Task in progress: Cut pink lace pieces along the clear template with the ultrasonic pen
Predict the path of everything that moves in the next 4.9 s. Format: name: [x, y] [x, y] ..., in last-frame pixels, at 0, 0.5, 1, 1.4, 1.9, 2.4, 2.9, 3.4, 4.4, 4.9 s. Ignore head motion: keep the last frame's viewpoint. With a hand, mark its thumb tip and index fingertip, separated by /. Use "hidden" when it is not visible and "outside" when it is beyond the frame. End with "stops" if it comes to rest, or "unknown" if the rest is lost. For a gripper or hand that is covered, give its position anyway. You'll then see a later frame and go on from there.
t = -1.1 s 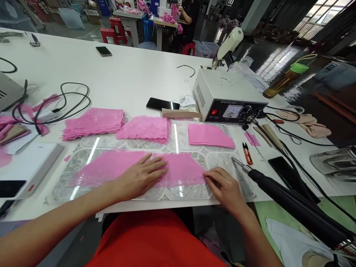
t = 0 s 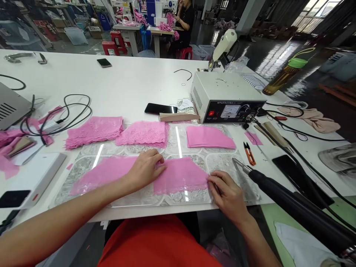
pink lace piece: [178, 175] [180, 176] [180, 175] [182, 171] stops
left hand: [165, 165]/[162, 165] [161, 165]/[162, 169] [162, 163]/[165, 159] [191, 194]/[204, 181] [192, 201]/[205, 185] [185, 200]/[199, 190] [184, 200]/[199, 190] unknown
right hand: [212, 182]/[207, 180] [212, 184]/[207, 180] [213, 183]/[209, 179] [220, 194]/[213, 188] [222, 190]/[217, 185] [216, 185]/[213, 184] [215, 185]/[212, 184] [216, 185]/[212, 184] [221, 192]/[215, 185] [233, 194]/[229, 188]

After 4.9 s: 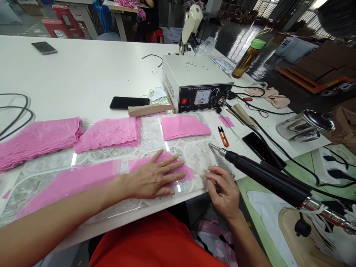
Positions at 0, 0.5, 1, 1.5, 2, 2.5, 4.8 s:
black ultrasonic cutting pen: [275, 181] [275, 181] [275, 181] [275, 181] [275, 181] [290, 180] [217, 209]
left hand: [174, 193]/[185, 176] [179, 196]/[191, 177] [179, 194]/[190, 177] [180, 193]/[190, 176] [180, 194]/[191, 177] [180, 194]/[190, 177] [116, 197]/[139, 191]
right hand: [209, 180]/[204, 176] [201, 184]/[195, 181] [200, 184]/[195, 181] [214, 184]/[211, 181] [230, 173]/[254, 161] [276, 166]/[274, 154] [237, 197]/[226, 180]

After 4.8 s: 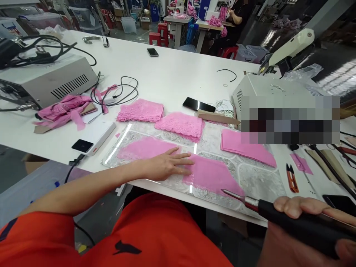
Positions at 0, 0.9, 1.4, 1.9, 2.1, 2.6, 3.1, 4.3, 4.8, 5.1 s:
black ultrasonic cutting pen: [323, 231] [292, 219] [284, 211] [267, 204] [264, 202] [258, 203] [241, 193] [218, 184] [219, 183] [222, 182]
left hand: [172, 169]/[190, 175] [175, 175]/[187, 182] [175, 174]/[187, 182] [175, 176]/[187, 182] [174, 176]/[188, 182] [175, 176]/[188, 181] [153, 169]/[164, 165] [152, 179]/[162, 166] [155, 182]/[165, 165] [156, 182]/[164, 165]
right hand: [337, 241]/[322, 215] [270, 211]/[261, 191] [260, 205]/[254, 187] [246, 202]/[241, 184] [242, 199]/[238, 182] [235, 198]/[233, 186] [226, 194]/[221, 176] [201, 180]/[202, 166] [203, 181]/[202, 166] [207, 178]/[206, 163]

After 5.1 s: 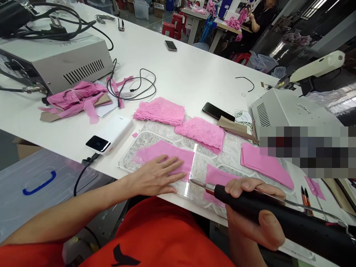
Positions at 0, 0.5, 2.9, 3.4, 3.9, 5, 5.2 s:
black ultrasonic cutting pen: [286, 220] [281, 217] hidden hidden [218, 185] [167, 175] [169, 174]
left hand: [176, 192]/[185, 174] [177, 194]/[186, 174] [133, 159]/[148, 160] [124, 166]/[146, 164] [124, 165]/[143, 164] [125, 166]/[143, 166] [123, 166]/[141, 166]
right hand: [263, 210]/[262, 192] [257, 208]/[255, 190] unknown

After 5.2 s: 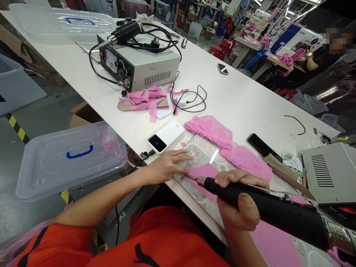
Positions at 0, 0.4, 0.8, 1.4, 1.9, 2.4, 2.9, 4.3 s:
black ultrasonic cutting pen: [270, 208] [271, 198] [267, 194] [306, 194] [299, 188] [297, 189] [298, 187] outside
left hand: [170, 166]/[188, 174] [172, 165]/[186, 173] [172, 166]/[185, 174] [200, 174]/[207, 171] [202, 175]/[206, 173] [201, 175]/[206, 173] [201, 174]/[208, 173] [236, 199]/[239, 193]
right hand: [243, 192]/[246, 184] [245, 183]/[248, 175] [238, 179]/[242, 175] [279, 175]/[283, 172] [271, 170]/[276, 167] [269, 170]/[273, 167] [276, 169]/[279, 168] [348, 221]/[350, 218]

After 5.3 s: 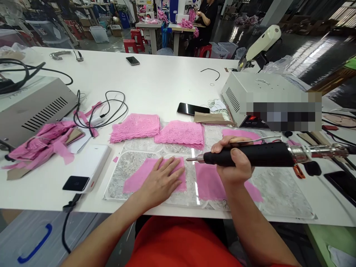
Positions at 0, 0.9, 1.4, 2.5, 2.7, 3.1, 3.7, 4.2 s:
black ultrasonic cutting pen: [256, 156] [249, 157] [253, 161] [226, 158] [223, 156] [221, 155] [201, 154] [201, 154]
left hand: [180, 180]/[184, 170] [181, 181]/[184, 171] [183, 205]/[188, 192] [148, 180]/[154, 169] [149, 181]/[154, 169] [151, 181]/[155, 168] stops
right hand: [230, 150]/[232, 145] [224, 154]/[225, 150] [229, 161]/[228, 154] [204, 150]/[207, 145] [203, 150]/[206, 146] [202, 148]/[204, 147] [184, 149]/[186, 145] [183, 149]/[186, 146]

